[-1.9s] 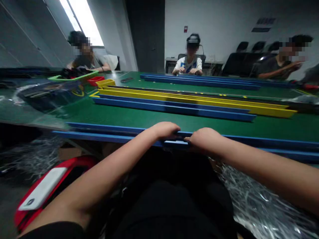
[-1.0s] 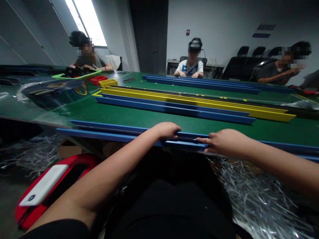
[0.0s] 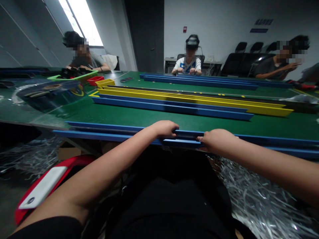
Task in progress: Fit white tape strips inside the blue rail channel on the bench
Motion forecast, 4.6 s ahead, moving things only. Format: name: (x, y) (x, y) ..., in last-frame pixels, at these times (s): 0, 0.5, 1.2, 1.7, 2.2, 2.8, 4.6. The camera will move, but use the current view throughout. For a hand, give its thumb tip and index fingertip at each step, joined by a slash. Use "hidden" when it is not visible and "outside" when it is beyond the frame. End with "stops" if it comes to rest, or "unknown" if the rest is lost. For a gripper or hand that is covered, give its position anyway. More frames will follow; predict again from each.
long blue channel rail: (187, 138) (190, 139) (186, 140) (173, 137) (172, 136) (172, 136) (152, 134)
left hand: (175, 135)/(176, 133) (188, 136)/(186, 135) (190, 136)/(188, 135) (168, 133)/(169, 131) (167, 133)/(169, 131) (167, 133)/(170, 130) (161, 133)/(164, 130)
right hand: (200, 148)/(200, 142) (201, 148)/(202, 143) (206, 149)/(200, 140) (208, 142)/(192, 135) (204, 148)/(193, 139) (204, 148)/(193, 139) (190, 136)/(182, 134)

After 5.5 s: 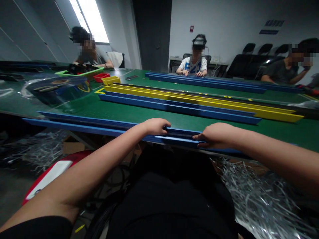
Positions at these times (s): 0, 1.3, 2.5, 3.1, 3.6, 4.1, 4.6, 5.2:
long blue channel rail: (157, 134) (160, 135) (155, 134) (155, 134) (150, 132) (135, 131) (132, 130) (131, 131)
left hand: (166, 132)/(169, 130) (180, 135)/(182, 132) (179, 135)/(181, 131) (180, 135)/(181, 132) (187, 136)/(189, 134) (174, 134)/(176, 132) (168, 133)/(171, 129) (168, 133)/(171, 128)
right hand: (201, 146)/(196, 140) (201, 148)/(200, 141) (217, 152)/(210, 140) (218, 153)/(213, 142) (218, 153)/(214, 143) (221, 145)/(207, 136) (220, 150)/(206, 136) (215, 153)/(206, 139)

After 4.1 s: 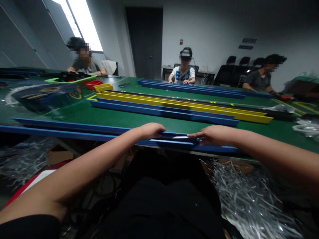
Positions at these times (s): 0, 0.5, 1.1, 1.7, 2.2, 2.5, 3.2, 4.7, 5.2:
left hand: (162, 136)/(164, 134) (157, 136)/(160, 132) (157, 136)/(160, 132) (160, 137)/(161, 134) (179, 139)/(179, 136) (181, 139)/(181, 136) stops
right hand: (201, 144)/(190, 136) (201, 148)/(190, 137) (198, 151)/(191, 140) (197, 152)/(191, 141) (197, 152)/(193, 142) (196, 152)/(192, 141) (196, 152)/(192, 141) (211, 150)/(204, 142) (208, 151)/(206, 145)

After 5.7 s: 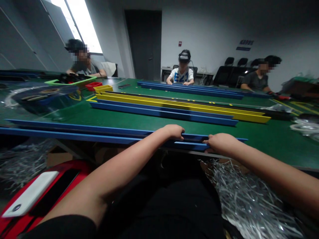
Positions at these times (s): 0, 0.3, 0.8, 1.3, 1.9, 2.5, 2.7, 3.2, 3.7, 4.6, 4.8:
long blue channel rail: (122, 135) (122, 135) (125, 135) (109, 133) (104, 133) stops
left hand: (183, 140)/(182, 136) (189, 141)/(188, 137) (185, 140)/(184, 138) (162, 138)/(161, 137) (161, 138)/(161, 135) (161, 138)/(161, 135) (161, 138)/(161, 135) (161, 138)/(162, 134) (161, 138)/(165, 134) (172, 139)/(175, 136) (174, 139)/(177, 136)
right hand: (206, 152)/(205, 145) (206, 151)/(205, 145) (204, 150)/(201, 145) (180, 147)/(179, 141) (198, 146)/(191, 140) (197, 150)/(192, 144) (197, 150)/(193, 145) (196, 151)/(195, 146) (193, 153)/(196, 147) stops

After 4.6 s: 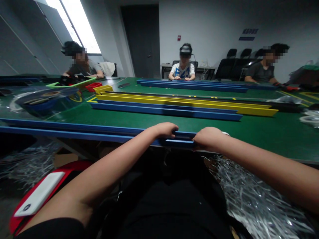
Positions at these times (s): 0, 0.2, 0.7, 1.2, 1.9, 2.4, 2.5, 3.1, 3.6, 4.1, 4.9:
long blue channel rail: (105, 133) (104, 133) (104, 133) (106, 133) (86, 132) (87, 133) (86, 133) (86, 133) (87, 133) (86, 133) (90, 133)
white tape roll: (220, 135) (220, 136) (221, 136) (221, 138) hidden hidden hidden hidden hidden hidden (210, 131)
left hand: (174, 137)/(176, 134) (175, 137)/(178, 133) (189, 138)/(191, 136) (189, 138)/(187, 136) (157, 134)/(159, 132) (156, 134)/(159, 130) (156, 134)/(159, 130) (156, 134)/(159, 130) (156, 134)/(159, 130) (170, 136)/(172, 133) (174, 135)/(175, 133)
right hand: (196, 151)/(199, 146) (196, 151)/(199, 146) (195, 150)/(200, 145) (195, 148)/(198, 146) (173, 145)/(169, 139) (185, 138)/(177, 134) (187, 141)/(179, 135) (187, 147)/(182, 138) (186, 148)/(183, 139) (187, 146)/(184, 140) (203, 147)/(194, 137)

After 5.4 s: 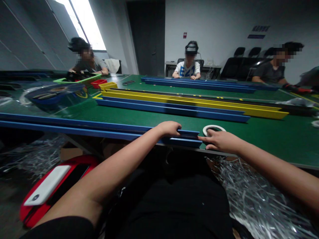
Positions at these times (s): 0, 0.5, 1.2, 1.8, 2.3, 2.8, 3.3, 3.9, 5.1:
white tape roll: (214, 131) (212, 132) (218, 131) (218, 140) (210, 130) (214, 129) (215, 131) (212, 130) (217, 131)
left hand: (179, 135)/(179, 133) (184, 136)/(186, 133) (197, 137)/(195, 135) (197, 138)/(194, 135) (199, 138)/(195, 135) (198, 137)/(194, 135) (191, 134)/(193, 130) (177, 145)/(172, 131) (111, 134)/(111, 123)
right hand: (207, 147)/(198, 137) (207, 144)/(198, 137) (206, 139)/(202, 133) (210, 147)/(204, 141) (205, 130)/(204, 120) (206, 128)/(209, 125) (205, 129)/(207, 131) (205, 129)/(206, 125) (164, 141)/(174, 132)

